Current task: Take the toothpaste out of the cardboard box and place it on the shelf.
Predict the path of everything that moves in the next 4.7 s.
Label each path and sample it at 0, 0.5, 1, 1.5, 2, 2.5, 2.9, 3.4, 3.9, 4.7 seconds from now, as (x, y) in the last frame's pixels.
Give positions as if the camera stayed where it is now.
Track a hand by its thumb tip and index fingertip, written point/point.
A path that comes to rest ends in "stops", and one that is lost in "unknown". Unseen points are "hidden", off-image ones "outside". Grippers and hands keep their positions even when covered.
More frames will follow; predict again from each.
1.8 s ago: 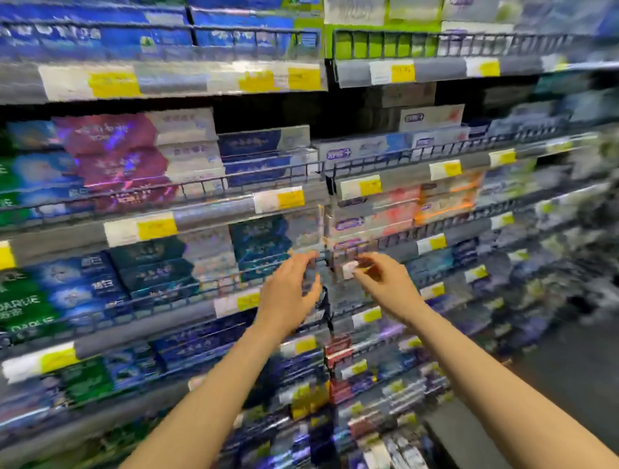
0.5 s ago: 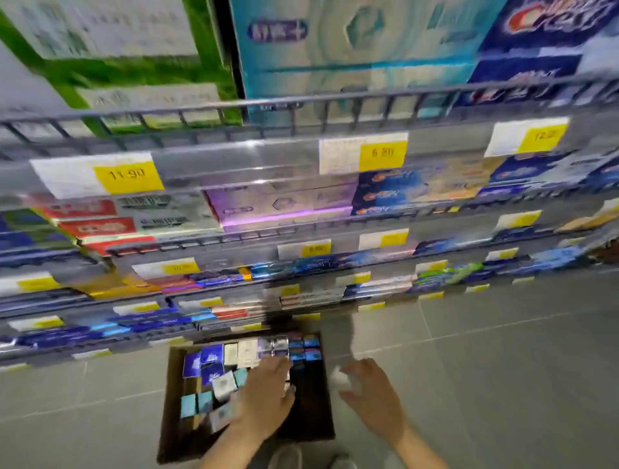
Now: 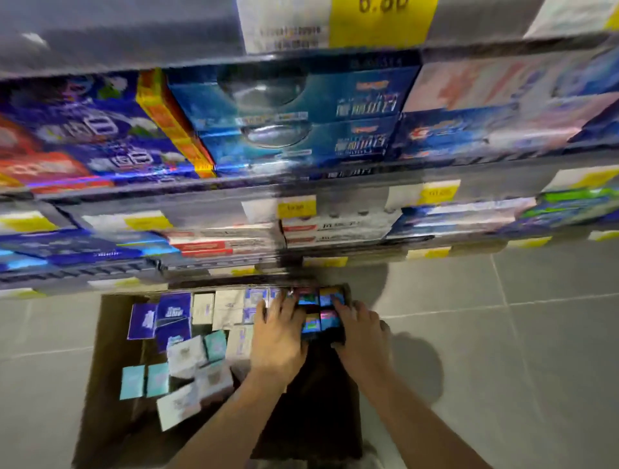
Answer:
green and blue Darlie toothpaste box: (330, 320) (331, 324) (329, 331) (358, 333) hidden hidden hidden hidden hidden hidden
green and blue Darlie toothpaste box: (310, 323) (313, 332) (312, 334) (295, 340) hidden hidden hidden hidden hidden hidden
left hand: (300, 356)/(295, 333) (311, 328)/(308, 312) (310, 332)/(308, 313) (298, 343)/(302, 294) unknown
right hand: (332, 334)/(335, 290) (335, 337)/(334, 308) (336, 332)/(332, 307) (354, 355)/(355, 301) unknown

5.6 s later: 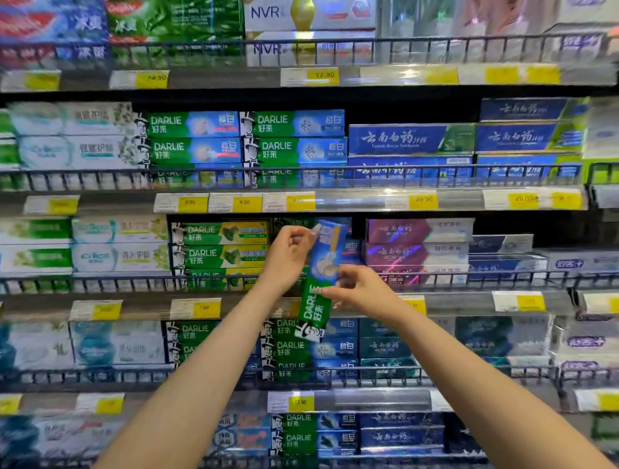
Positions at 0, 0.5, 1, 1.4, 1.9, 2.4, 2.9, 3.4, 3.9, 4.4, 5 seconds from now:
green and blue Darlie toothpaste box: (320, 280) (331, 262) (323, 263) (323, 248) (317, 254) stops
left hand: (315, 231)/(311, 235) (298, 277)/(290, 276) (270, 254)/(273, 253) (276, 270)/(281, 265) (297, 279)/(292, 260) (312, 279)/(303, 255) (369, 314)/(368, 308) outside outside outside outside
right hand: (320, 289)/(328, 286) (359, 261)/(392, 239) (325, 284)/(317, 249) (325, 271)/(309, 242) (320, 270)/(311, 262) (339, 275)/(341, 269) (407, 324)/(404, 315) outside outside outside outside

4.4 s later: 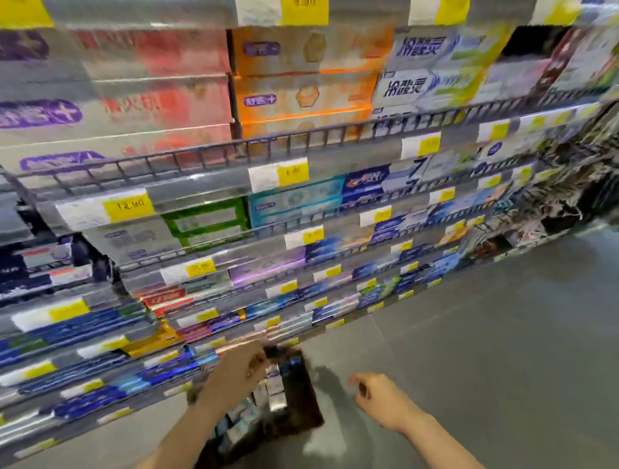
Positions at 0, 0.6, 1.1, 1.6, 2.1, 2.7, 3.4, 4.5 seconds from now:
green and blue Darlie toothpaste box: hidden (298, 344) (295, 359) (296, 357) (302, 326) (286, 380) hidden hidden
green and blue Darlie toothpaste box: hidden (288, 349) (288, 367) (289, 362) (280, 342) outside hidden hidden
left hand: (269, 360)/(268, 364) (293, 363)/(291, 365) (289, 373)/(287, 365) (284, 362)/(282, 355) (270, 333)/(263, 323) outside/(191, 433) unknown
right hand: (357, 389)/(349, 381) (311, 359)/(305, 346) (303, 379)/(298, 361) (305, 372)/(301, 360) (307, 325)/(305, 315) (329, 349)/(313, 328) unknown

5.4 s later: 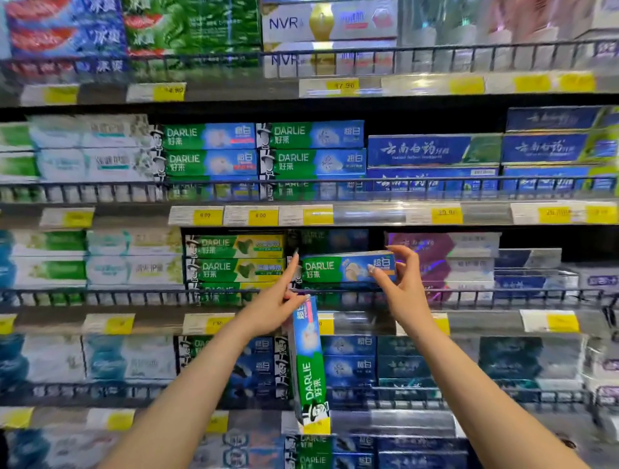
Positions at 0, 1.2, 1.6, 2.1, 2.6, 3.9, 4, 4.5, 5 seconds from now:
green and blue Darlie toothpaste box: (343, 269) (336, 272) (339, 270) (337, 272) (326, 276) stops
green and blue Darlie toothpaste box: (309, 360) (309, 371) (334, 377) (338, 373) (336, 344) (373, 260) (368, 255) (334, 247) (336, 247)
left hand: (308, 293)/(299, 251) (304, 304)/(299, 262) (336, 306)/(319, 252) (331, 301)/(312, 253) (310, 279)/(298, 250) (301, 277)/(293, 244) (302, 280)/(293, 246) (302, 281)/(293, 253) (333, 286)/(324, 245)
right hand: (371, 267)/(385, 247) (366, 294)/(362, 276) (383, 296)/(385, 260) (373, 289)/(374, 265) (341, 363)/(343, 348) (372, 273)/(362, 242) (365, 269)/(356, 242) (335, 264)/(330, 256) (374, 281)/(364, 255)

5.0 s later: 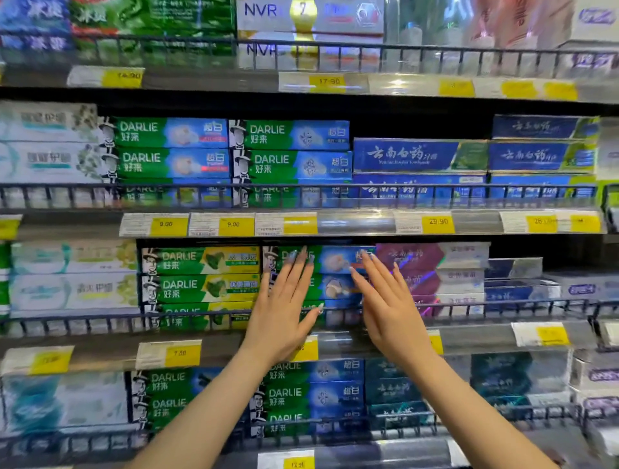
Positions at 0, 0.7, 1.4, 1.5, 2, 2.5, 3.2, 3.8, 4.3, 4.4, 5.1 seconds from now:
left hand: (318, 303)/(307, 257) (323, 269)/(302, 241) (346, 325)/(334, 281) (343, 322)/(331, 279) (513, 462)/(495, 435) outside outside outside outside outside outside
right hand: (364, 297)/(352, 267) (369, 302)/(365, 267) (375, 316)/(373, 268) (372, 311)/(370, 265) outside/(550, 440) outside outside outside outside outside outside

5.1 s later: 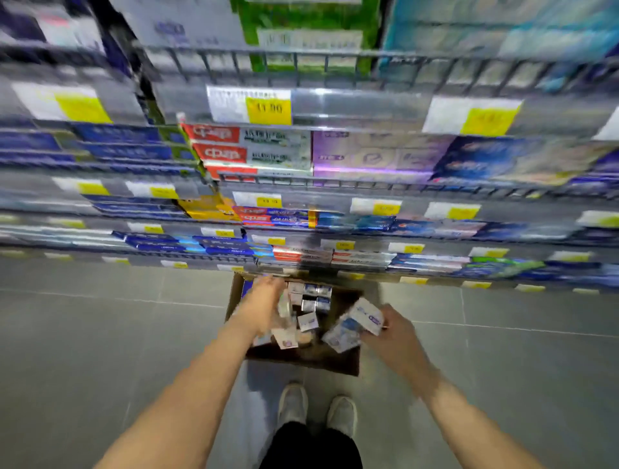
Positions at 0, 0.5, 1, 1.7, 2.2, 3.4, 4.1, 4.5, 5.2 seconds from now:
white and blue toothpaste box: (354, 325) (478, 284) hidden hidden hidden hidden hidden hidden hidden
white toothpaste box with purple logo: (283, 319) (281, 337) hidden hidden hidden hidden hidden hidden hidden
left hand: (290, 325)/(282, 298) (292, 263)/(265, 198) unknown
right hand: (359, 334)/(369, 323) (539, 249)/(556, 176) unknown

